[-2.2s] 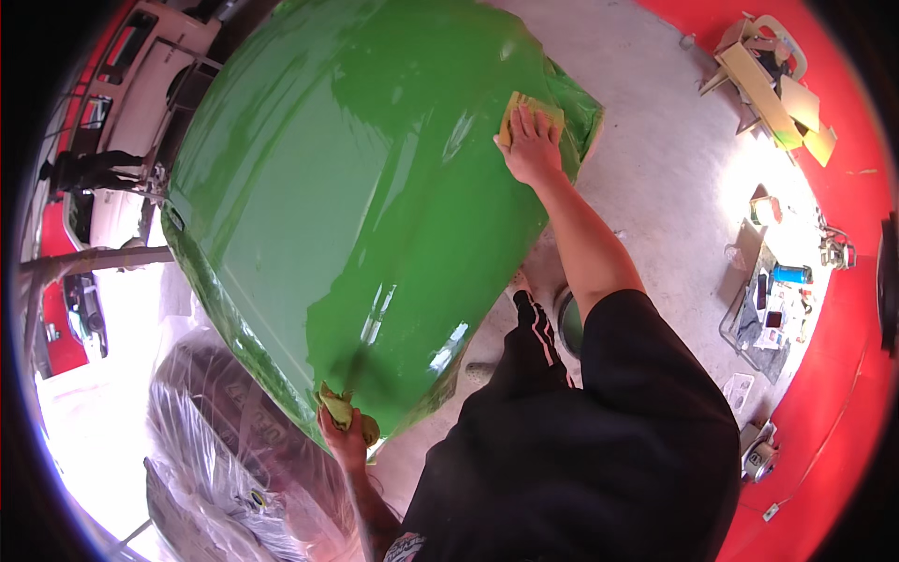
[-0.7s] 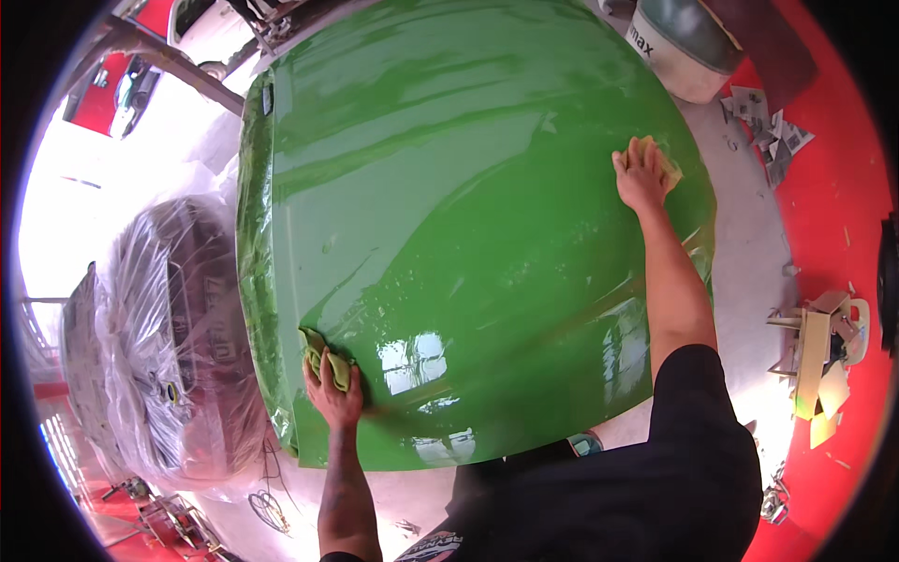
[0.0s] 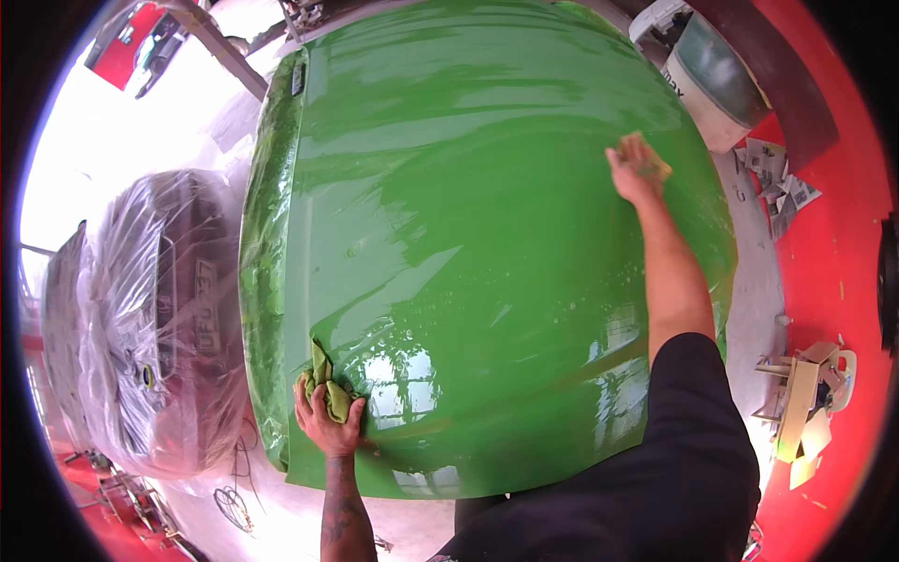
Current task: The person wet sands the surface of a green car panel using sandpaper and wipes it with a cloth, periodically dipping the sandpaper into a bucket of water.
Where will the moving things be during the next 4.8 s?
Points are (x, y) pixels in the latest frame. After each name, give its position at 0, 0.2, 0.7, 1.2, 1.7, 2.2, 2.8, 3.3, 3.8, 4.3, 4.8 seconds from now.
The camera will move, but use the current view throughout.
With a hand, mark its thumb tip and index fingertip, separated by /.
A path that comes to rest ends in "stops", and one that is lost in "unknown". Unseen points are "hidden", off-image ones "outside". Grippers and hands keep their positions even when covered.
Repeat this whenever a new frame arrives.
yellow sandpaper sheet: (645, 160) (591, 158) (449, 265) (492, 295) (535, 325) (667, 293) (666, 259) (363, 202) (634, 145) (451, 152) (471, 146)
green cloth: (326, 385) (330, 373) (412, 272) (332, 372) (334, 372) (334, 370) (331, 376) (327, 386) (329, 389) (322, 390) (329, 387)
left hand: (356, 397)/(321, 385) (349, 380)/(328, 378) (419, 283)/(397, 270) (357, 389)/(332, 374) (354, 385)/(332, 371) (355, 383)/(330, 368) (353, 391)/(329, 377) (353, 403)/(328, 388) stops
right hand: (599, 152)/(616, 136) (547, 157)/(570, 136) (410, 303)/(414, 262) unknown

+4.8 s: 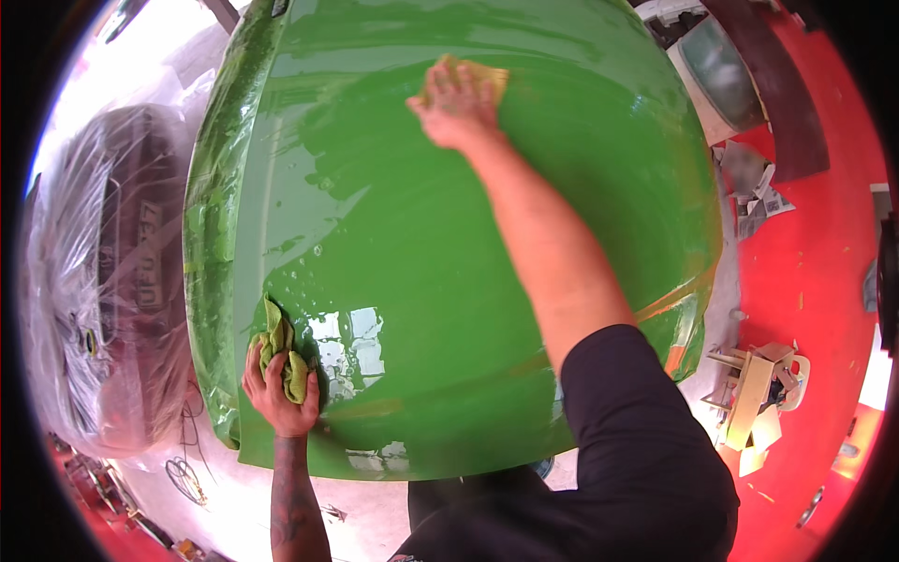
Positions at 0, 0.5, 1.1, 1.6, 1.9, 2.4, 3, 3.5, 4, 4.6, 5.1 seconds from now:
yellow sandpaper sheet: (468, 86) (632, 122) (371, 147) (591, 135) (329, 239) (620, 185) (652, 229) (410, 334) (493, 332) (617, 270) (510, 248)
green cloth: (282, 351) (277, 352) (281, 349) (286, 342) (288, 341) (289, 340) (289, 335) (281, 338) (282, 332) (281, 328) (280, 336)
left hand: (309, 374)/(279, 353) (308, 373)/(278, 352) (312, 372)/(283, 349) (317, 367)/(290, 347) (315, 365)/(288, 345) (318, 360)/(293, 342) (315, 354)/(288, 336) (308, 355)/(282, 336) (309, 348)/(283, 330) (306, 345)/(279, 327) (306, 354)/(281, 334)
right hand: (418, 100)/(442, 70) (597, 111)/(614, 96) (344, 180)/(350, 137) (549, 126)/(579, 112) (315, 275)/(311, 226) (576, 176)/(608, 158) (600, 222)/(628, 197) (390, 367)/(391, 322) (444, 350)/(484, 311) (568, 251)/(606, 236) (464, 282)/(481, 236)

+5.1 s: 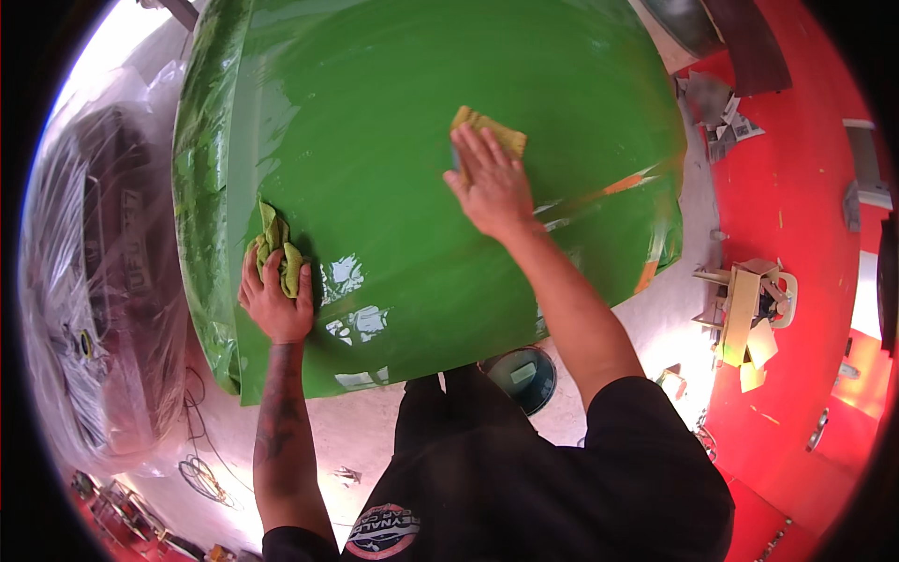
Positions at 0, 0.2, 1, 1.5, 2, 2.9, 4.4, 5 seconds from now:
yellow sandpaper sheet: (489, 140) (583, 123) (605, 123) (394, 107) (578, 57) (587, 38) (444, 66) (344, 192)
left hand: (303, 264)/(277, 248) (312, 260)/(287, 244) (311, 262)/(285, 248) (299, 277)/(271, 262) (307, 278)/(281, 265) (309, 281)/(282, 268) (303, 272)/(274, 257) (305, 265)/(280, 248)
right hand: (449, 175)/(461, 134) (534, 116)/(560, 96) (560, 101)/(590, 92) (368, 144)/(365, 108) (534, 42)/(563, 35) (561, 30)/(568, 29) (410, 101)/(418, 66) (337, 226)/(331, 184)

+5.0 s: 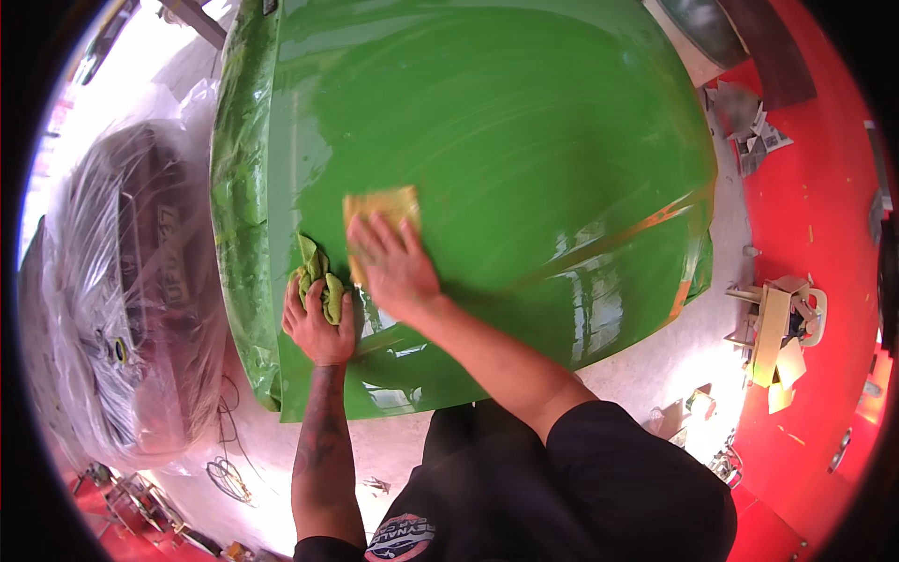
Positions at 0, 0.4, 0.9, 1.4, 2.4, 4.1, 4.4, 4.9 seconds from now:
yellow sandpaper sheet: (382, 226) (616, 148) (415, 293) (551, 210) (383, 200) (522, 35) (384, 64) (657, 116)
right hand: (376, 260)/(369, 219) (568, 152)/(591, 127) (407, 331)/(396, 290) (503, 225)/(532, 192) (369, 242)/(365, 201) (483, 41)/(499, 19) (365, 83)/(362, 61) (623, 97)/(642, 89)

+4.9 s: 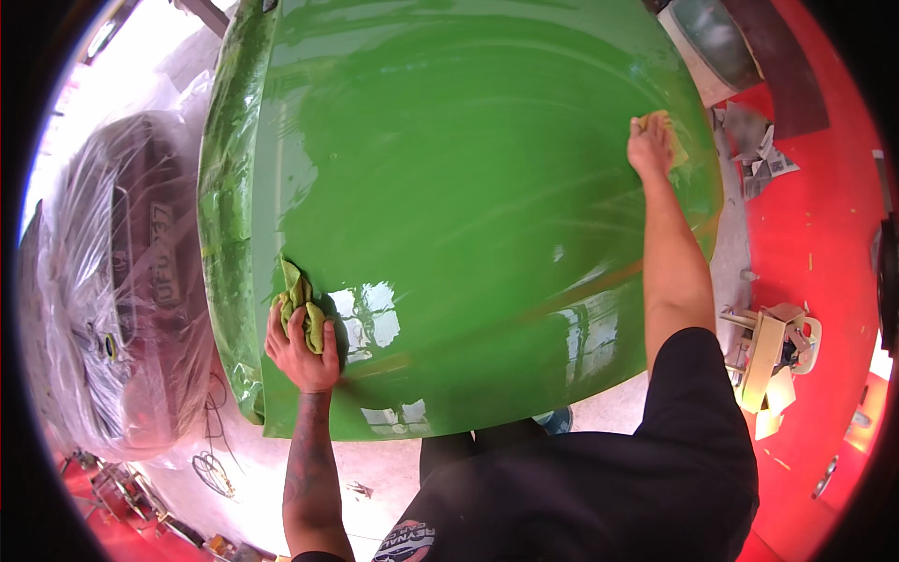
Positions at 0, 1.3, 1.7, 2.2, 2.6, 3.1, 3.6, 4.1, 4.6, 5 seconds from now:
yellow sandpaper sheet: (663, 139) (441, 275) (597, 235) (595, 269) (413, 307) (661, 222) (396, 242) (618, 151) (515, 122) (589, 91)
left hand: (326, 324)/(299, 308) (324, 311)/(301, 294) (326, 307)/(303, 291) (323, 306)/(299, 289) (321, 305)/(297, 290) (324, 309)/(300, 292) (319, 315)/(297, 298) (322, 319)/(300, 304) (320, 326)/(296, 309) (325, 327)/(300, 311)
right hand: (629, 118)/(649, 109) (417, 313)/(417, 269) (549, 238)/(580, 213) (543, 285)/(570, 253) (398, 334)/(400, 293) (632, 208)/(652, 189) (396, 275)/(377, 240) (584, 147)/(602, 125) (504, 146)/(486, 115) (549, 88)/(563, 70)

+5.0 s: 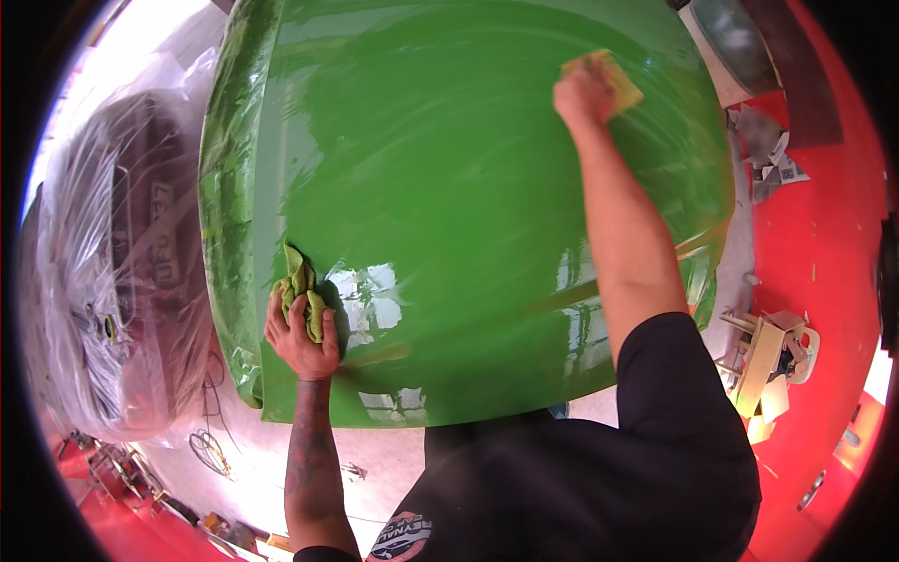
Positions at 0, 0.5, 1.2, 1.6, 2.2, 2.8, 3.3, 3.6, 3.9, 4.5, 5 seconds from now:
yellow sandpaper sheet: (605, 83) (551, 36) (342, 104) (674, 116) (445, 155) (435, 260) (626, 251) (411, 317) (642, 248) (630, 250) (423, 338)
green cloth: (301, 292) (301, 295) (298, 295) (299, 291) (300, 288) (307, 276) (306, 272) (302, 274) (307, 270) (309, 268) (299, 255)
left hand: (323, 314)/(298, 296) (323, 319)/(297, 301) (323, 316)/(296, 297) (325, 311)/(299, 294) (326, 308)/(302, 290) (331, 296)/(306, 279) (330, 290)/(304, 273) (328, 289)/(304, 273) (330, 287)/(305, 270) (330, 283)/(304, 265) (317, 268)/(293, 253)
right hand: (564, 77)/(579, 60) (537, 52)/(519, 31) (328, 129)/(321, 112) (649, 107)/(648, 86) (443, 191)/(427, 161) (420, 284)/(414, 248) (594, 266)/(604, 231) (406, 350)/(392, 321) (604, 267)/(611, 233) (589, 261)/(602, 227) (401, 367)/(394, 340)

